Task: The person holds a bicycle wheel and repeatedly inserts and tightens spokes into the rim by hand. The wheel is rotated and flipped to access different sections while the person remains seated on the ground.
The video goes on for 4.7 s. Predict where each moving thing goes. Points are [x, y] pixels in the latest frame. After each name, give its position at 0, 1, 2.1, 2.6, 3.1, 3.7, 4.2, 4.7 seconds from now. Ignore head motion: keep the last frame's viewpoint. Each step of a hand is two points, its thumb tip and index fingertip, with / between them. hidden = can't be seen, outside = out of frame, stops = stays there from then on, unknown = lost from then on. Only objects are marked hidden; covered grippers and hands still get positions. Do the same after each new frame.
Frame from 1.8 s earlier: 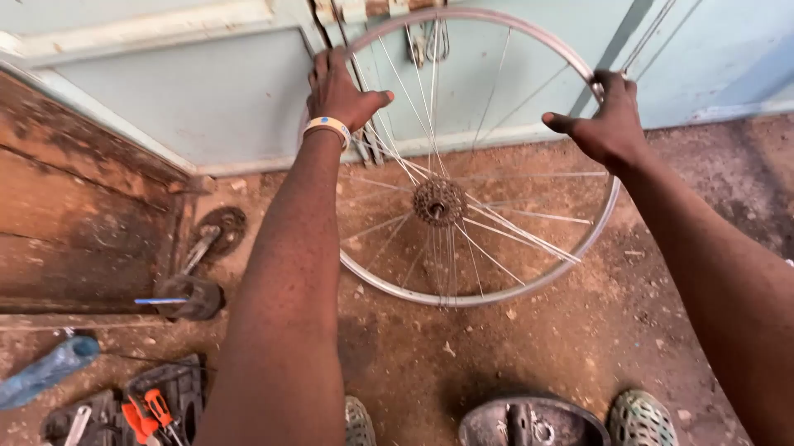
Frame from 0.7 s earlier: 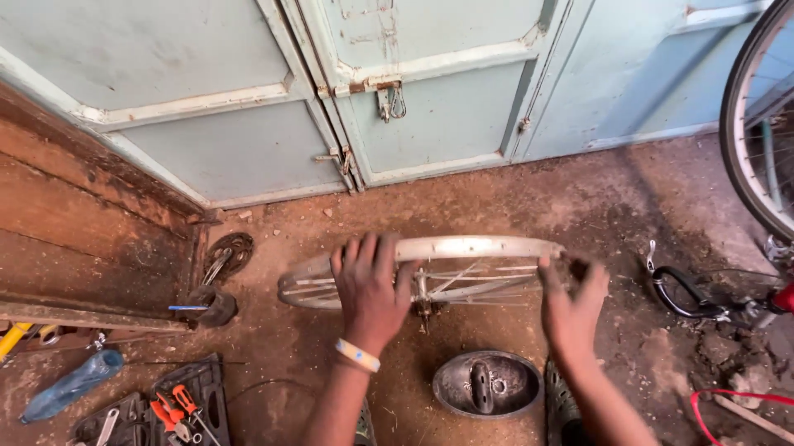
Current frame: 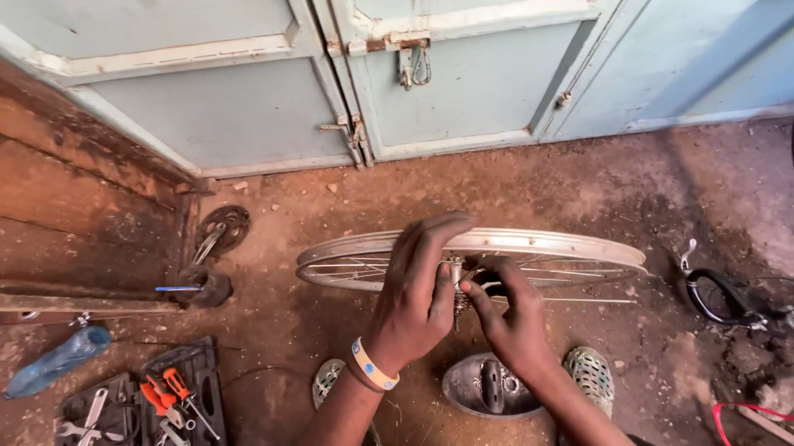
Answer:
silver spoked bicycle wheel without tire: [469, 263] [493, 264] [500, 250] [494, 248] [480, 256] [465, 265] [453, 258] [415, 261]
left hand: [440, 265]/[472, 227] [532, 279]/[511, 263] [484, 280]/[506, 261] [481, 281]/[499, 264] [475, 279]/[497, 265] [472, 276]/[483, 284] [476, 267]/[489, 272] [463, 254]/[475, 267]
right hand: [462, 285]/[468, 260] [511, 277]/[515, 278] [471, 424]/[468, 413] unknown

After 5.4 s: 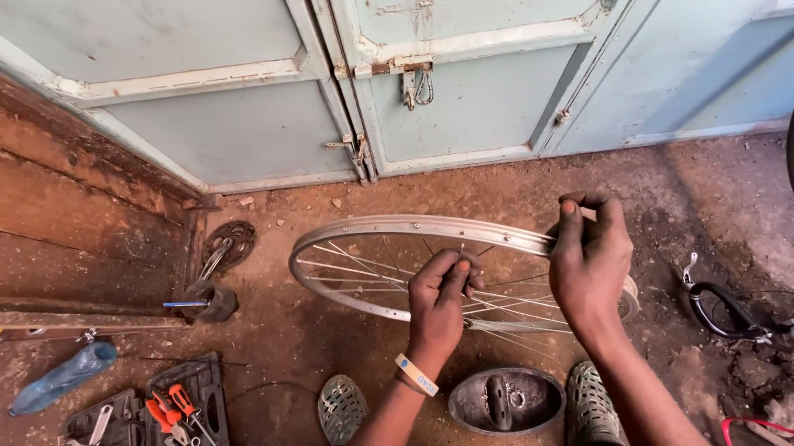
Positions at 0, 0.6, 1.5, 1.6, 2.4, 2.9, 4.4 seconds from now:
left hand: [465, 262]/[481, 271] [464, 262]/[484, 272] [495, 272]/[496, 271] [494, 272]/[499, 270] [505, 272]/[514, 264] [507, 274]/[515, 264] [500, 261]/[506, 258]
right hand: [570, 206]/[564, 200] [565, 223]/[557, 219] [519, 245]/[513, 242] [517, 247]/[512, 237] [524, 252]/[507, 249] [523, 252]/[508, 248] [518, 248]/[506, 244]

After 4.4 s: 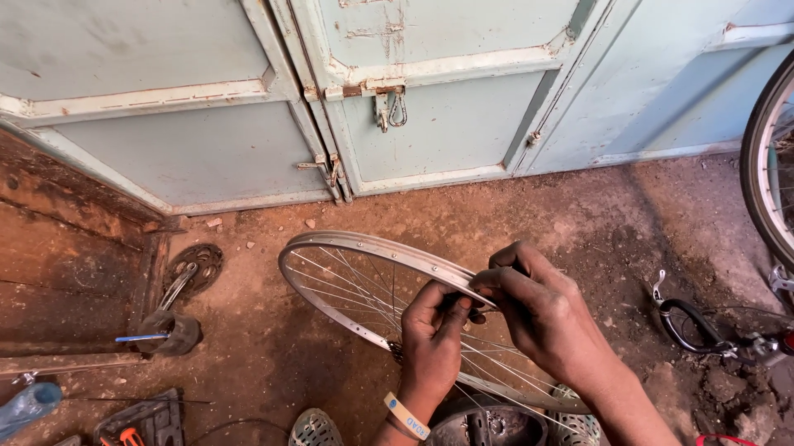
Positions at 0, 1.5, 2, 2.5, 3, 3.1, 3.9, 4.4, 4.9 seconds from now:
silver spoked bicycle wheel without tire: [424, 320] [421, 317] [406, 297] [416, 306] [423, 312] [426, 314] [434, 319] [423, 318] [412, 324]
left hand: [470, 297]/[477, 293] [466, 285]/[464, 280] [459, 282]/[456, 274] [469, 289]/[470, 286] [473, 296]/[479, 290] [474, 301]/[477, 296] [482, 302]/[485, 303] [455, 296]/[454, 298] [448, 299]/[446, 282]
right hand: [487, 288]/[475, 284] [471, 274]/[459, 274] [459, 275]/[449, 271] [484, 289]/[464, 284] [494, 301]/[468, 292] [505, 309]/[473, 299] [498, 312]/[478, 306] [490, 279]/[455, 293] [466, 279]/[439, 282]

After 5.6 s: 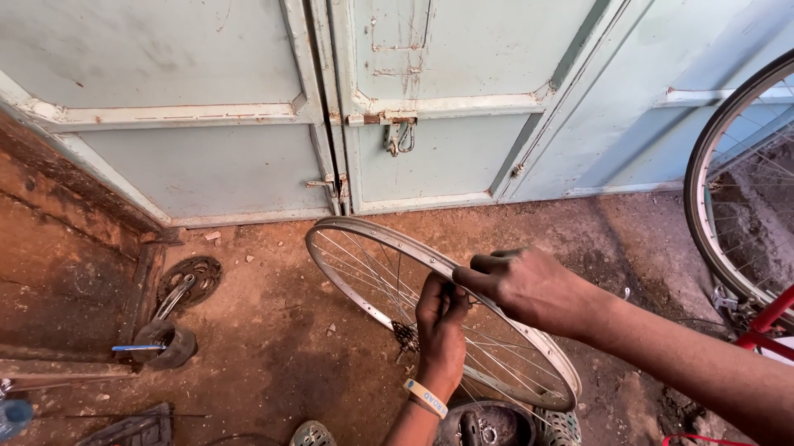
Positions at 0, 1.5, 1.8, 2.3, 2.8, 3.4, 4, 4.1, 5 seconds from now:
silver spoked bicycle wheel without tire: [440, 313] [423, 299] [424, 301] [426, 298] [420, 290] [436, 288] stops
left hand: [469, 297]/[466, 285] [439, 261]/[435, 243] [435, 267]/[435, 260] [439, 260]/[435, 251] [428, 272]/[424, 269] [443, 267]/[439, 249] [438, 271]/[439, 254] [437, 271]/[439, 262] [430, 270]/[430, 257]
right hand: [483, 278]/[472, 282] [462, 252]/[421, 249] [455, 252]/[420, 254] [448, 257]/[427, 253] [494, 304]/[498, 283] [516, 294]/[511, 278] [520, 292]/[513, 275] stops

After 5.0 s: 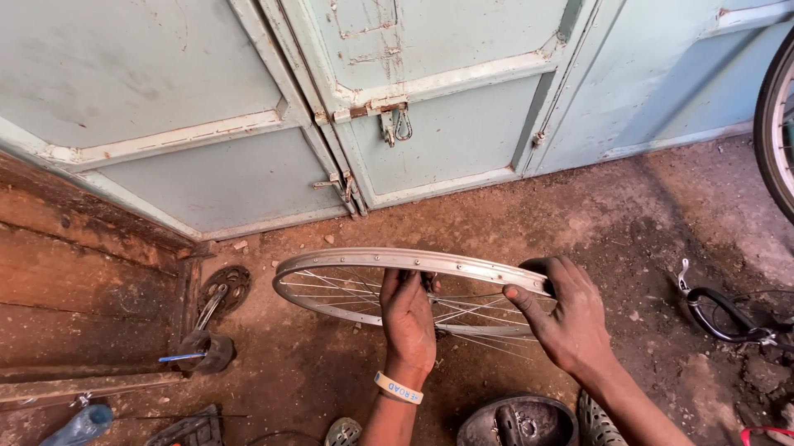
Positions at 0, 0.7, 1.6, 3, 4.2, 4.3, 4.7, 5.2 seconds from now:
silver spoked bicycle wheel without tire: [422, 292] [425, 292] [438, 294] [434, 292] [431, 294] [431, 292] [431, 289] [418, 299]
left hand: [418, 274]/[416, 261] [422, 275]/[427, 273] [448, 279]/[447, 276] [429, 279]/[427, 272] [416, 281]/[419, 280] [416, 280]/[419, 277] [414, 285]/[423, 288] [464, 306]/[475, 297]
right hand: [513, 290]/[521, 269] [517, 291]/[526, 266] [504, 287]/[506, 285] [500, 290]/[506, 295] [491, 293]/[495, 294] [491, 292]/[494, 291] [495, 295]/[501, 291] [483, 299]/[491, 303]

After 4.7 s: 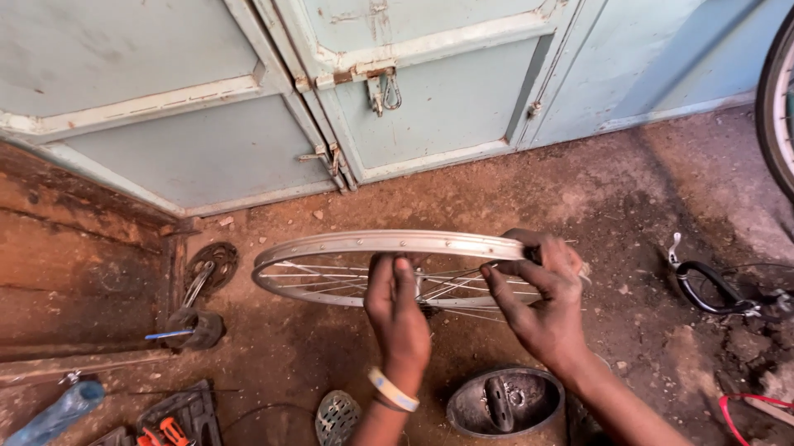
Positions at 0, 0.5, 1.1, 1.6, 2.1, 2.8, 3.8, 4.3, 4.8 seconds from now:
silver spoked bicycle wheel without tire: [419, 269] [406, 279] [400, 272] [415, 273] [422, 281] [411, 289] [413, 300] stops
left hand: [402, 265]/[411, 268] [454, 287]/[465, 277] [451, 273]/[460, 283] [452, 279]/[460, 291] [463, 291]/[473, 286] [451, 291]/[469, 284] [476, 302]/[486, 295] [475, 298]/[479, 303] [481, 296]/[483, 304]
right hand: [486, 275]/[492, 270] [473, 280]/[481, 283] [499, 427]/[485, 384] [487, 416]/[485, 414] [487, 413]/[484, 412] outside/[482, 443] [479, 295]/[468, 294] [484, 292]/[471, 294] [498, 290]/[482, 295]

